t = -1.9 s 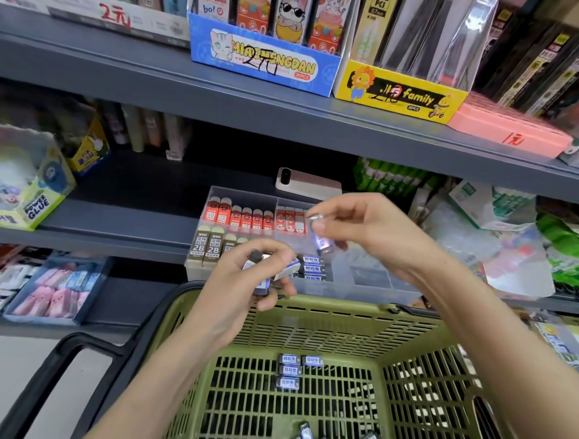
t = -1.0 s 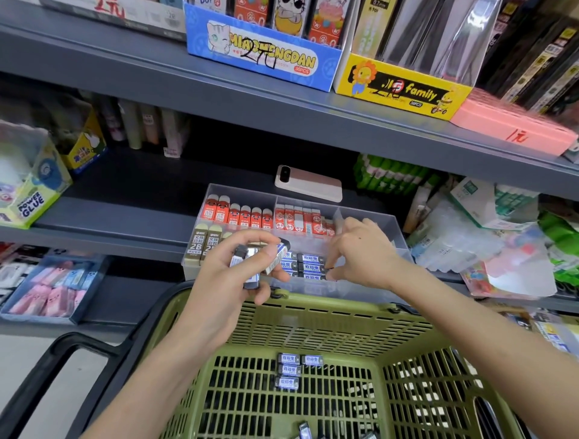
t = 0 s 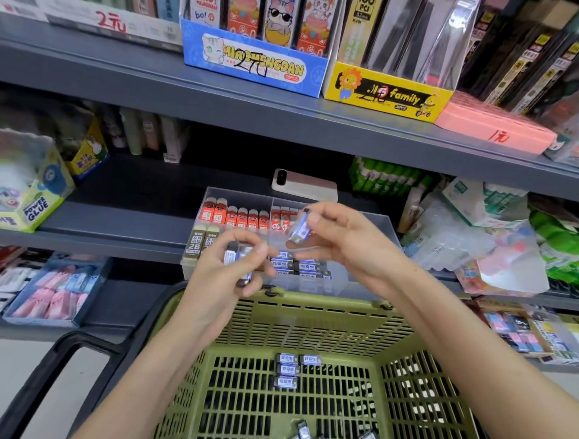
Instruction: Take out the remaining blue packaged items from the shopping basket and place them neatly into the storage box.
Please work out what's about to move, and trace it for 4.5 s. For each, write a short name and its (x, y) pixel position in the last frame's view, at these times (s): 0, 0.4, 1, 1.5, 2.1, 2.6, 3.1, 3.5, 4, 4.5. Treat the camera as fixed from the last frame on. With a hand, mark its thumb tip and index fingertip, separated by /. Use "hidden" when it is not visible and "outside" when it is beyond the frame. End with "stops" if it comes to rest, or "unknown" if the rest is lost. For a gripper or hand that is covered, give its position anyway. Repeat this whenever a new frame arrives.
blue-labelled black eraser: (244, 267) (229, 237) (252, 249) (292, 230) hidden hidden hidden hidden hidden hidden
blue-labelled black eraser: (231, 255) (211, 242) (229, 256) (236, 270) (249, 245) (293, 237) (281, 257) stops
left hand: (277, 250)/(265, 249) (237, 241)/(240, 218) (249, 236)/(254, 248) (230, 228)/(255, 255) (255, 245)/(267, 230) (278, 263)/(271, 230) (272, 273)/(263, 247) (271, 273)/(264, 247) (306, 389)/(312, 357) (302, 395)/(296, 347)
right hand: (302, 219)/(297, 222) (280, 270)/(281, 269) (263, 230)/(260, 250) (305, 236)/(304, 227) (287, 268)/(283, 264) (297, 239)/(308, 232) (287, 250)/(294, 259) (294, 248)/(296, 251) (334, 382)/(333, 363) (308, 368)/(313, 353)

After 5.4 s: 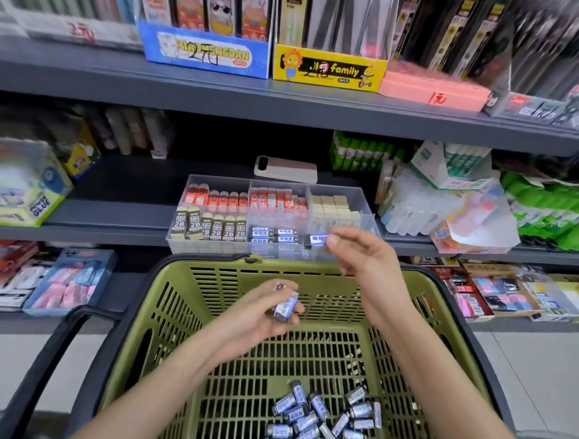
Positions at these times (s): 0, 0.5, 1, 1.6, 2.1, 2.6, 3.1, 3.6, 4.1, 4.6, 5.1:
blue-labelled black eraser: (318, 240) (266, 223) (258, 224) (261, 222) (261, 222) (261, 222) (261, 222) (261, 222) (261, 222) hidden hidden
blue-labelled black eraser: (287, 306) (219, 202) (225, 212) (274, 210) (289, 244) (287, 245) hidden hidden hidden hidden hidden
blue-labelled black eraser: (280, 310) (212, 200) (216, 208) (239, 222) (234, 215) (231, 216) (249, 223) (286, 236) (285, 243) hidden hidden
blue-labelled black eraser: (274, 312) (204, 193) (197, 196) (217, 206) (212, 208) (211, 209) (218, 209) (225, 196) (243, 209) (261, 226) (290, 220)
left hand: (293, 291)/(302, 290) (195, 166)/(217, 177) (206, 185)/(223, 185) (234, 199)/(247, 203) (227, 201)/(244, 209) (222, 203)/(239, 216) (228, 201)/(245, 212) (229, 203)/(238, 197) (249, 215)/(248, 201) (268, 231)/(260, 221) (280, 249)/(267, 237)
right hand: (323, 241)/(325, 233) (271, 215)/(275, 210) (262, 209)/(275, 227) (275, 200)/(273, 195) (287, 238)/(291, 238) (275, 223)/(287, 246) (252, 212)/(251, 211) (286, 231)/(291, 229) (284, 228)/(290, 234) (266, 224)/(264, 217) (297, 211)/(291, 213)

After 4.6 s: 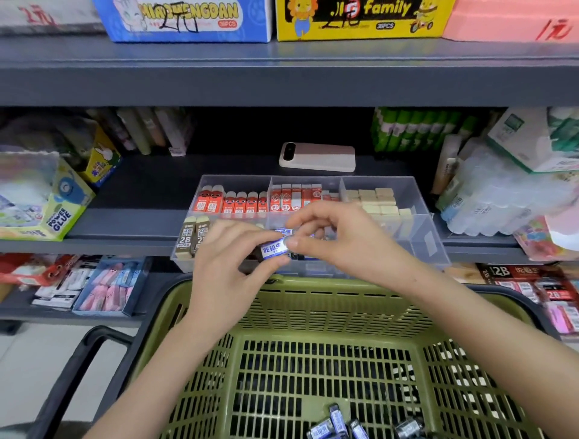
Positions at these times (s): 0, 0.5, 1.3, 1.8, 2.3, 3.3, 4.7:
blue-labelled black eraser: (274, 247) (315, 231) hidden hidden hidden hidden hidden
bunch of blue-labelled erasers: hidden hidden outside outside (320, 412) (285, 385) (202, 291)
left hand: (286, 249)/(278, 234) (305, 268)/(291, 248) (286, 277)/(279, 264) outside/(318, 420) outside/(311, 398) (280, 361)/(303, 374) (241, 217)/(264, 232)
right hand: (283, 241)/(280, 232) (326, 215)/(319, 218) (319, 250)/(320, 252) outside/(314, 410) (331, 424)/(315, 364) (271, 400)/(270, 354) (310, 217)/(322, 216)

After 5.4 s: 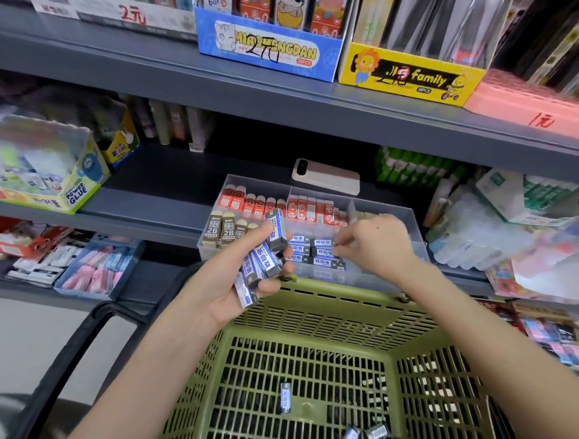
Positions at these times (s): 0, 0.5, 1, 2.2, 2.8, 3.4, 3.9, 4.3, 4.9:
bunch of blue-labelled erasers: (257, 270) (264, 276) (279, 280) (270, 269) (241, 253) (237, 254) (250, 266) (250, 271) (236, 254)
blue-labelled black eraser: (276, 230) (285, 236) (309, 250) hidden hidden hidden hidden hidden hidden
blue-labelled black eraser: (267, 260) (276, 266) (293, 274) (285, 258) (311, 231) (295, 257) hidden hidden hidden
blue-labelled black eraser: hidden hidden hidden hidden (251, 228) (249, 218) (262, 231) (310, 225) (296, 254)
left hand: (276, 225)/(291, 237) (286, 234)/(298, 243) (309, 239)/(321, 249) (284, 222)/(307, 230) (258, 217)/(272, 217) (257, 222)/(266, 210) (275, 231)/(277, 227) (276, 231)/(284, 229) (241, 208)/(256, 215)
right hand: (332, 240)/(336, 240) (334, 240)/(314, 226) (302, 232)/(303, 235) (290, 244)/(296, 244) (309, 226)/(316, 207) (293, 256)/(302, 264) (276, 231)/(279, 231) (300, 214)/(296, 207) (284, 242)/(292, 254)

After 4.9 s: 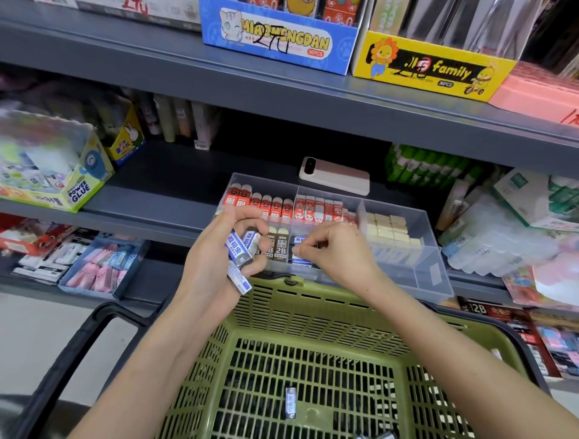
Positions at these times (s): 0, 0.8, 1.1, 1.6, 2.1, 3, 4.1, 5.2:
bunch of blue-labelled erasers: (240, 258) (225, 233) (232, 226) (250, 221) hidden hidden hidden hidden
blue-labelled black eraser: (238, 249) (299, 230) (307, 239) (304, 244) hidden hidden hidden hidden
blue-labelled black eraser: hidden hidden hidden hidden (285, 222) (297, 253) hidden hidden
blue-labelled black eraser: hidden hidden hidden hidden hidden (259, 229) (333, 268) hidden
left hand: (245, 209)/(261, 217) (216, 201)/(231, 206) (236, 214)/(238, 205) (257, 206)/(251, 214) (253, 205)/(272, 218) (273, 231)/(265, 194) (312, 280)/(308, 261) outside
right hand: (291, 245)/(299, 257) (302, 231)/(301, 234) (313, 231)/(316, 238) (305, 233)/(308, 251) (301, 223)/(302, 227) (294, 226)/(296, 259) (341, 260)/(337, 268) outside/(331, 433)

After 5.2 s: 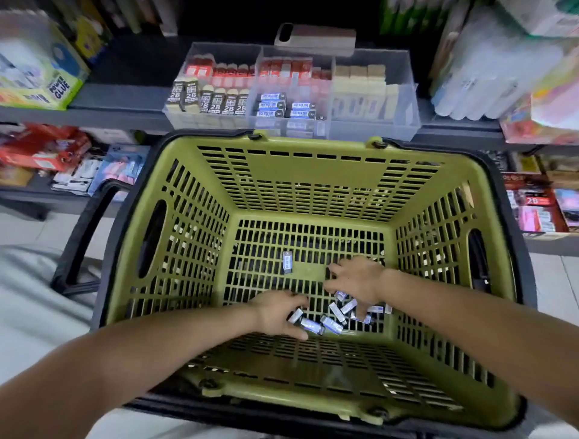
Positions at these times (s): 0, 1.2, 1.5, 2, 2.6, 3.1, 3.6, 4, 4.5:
bunch of blue-labelled erasers: (297, 316) (290, 273) (290, 272) (280, 259) (252, 225) (211, 87) (201, 76) (214, 87) (231, 100)
blue-labelled black eraser: hidden (365, 302) (363, 292) (274, 264) (287, 256) (309, 78) (290, 106) (292, 110) hidden
left hand: (306, 336)/(305, 302) (299, 259)/(306, 264) (308, 256)/(310, 262) (292, 236)/(303, 254) (275, 218)/(272, 220) (240, 59)/(233, 59) (219, 39)/(218, 49) (218, 43)/(234, 59) (228, 48)/(247, 66)
right hand: (357, 317)/(323, 283) (345, 295)/(338, 274) (369, 297)/(349, 272) (276, 259)/(277, 239) (288, 262)/(285, 239) (298, 96)/(317, 76) (286, 95)/(308, 100) (287, 94)/(304, 100) (235, 82)/(238, 89)

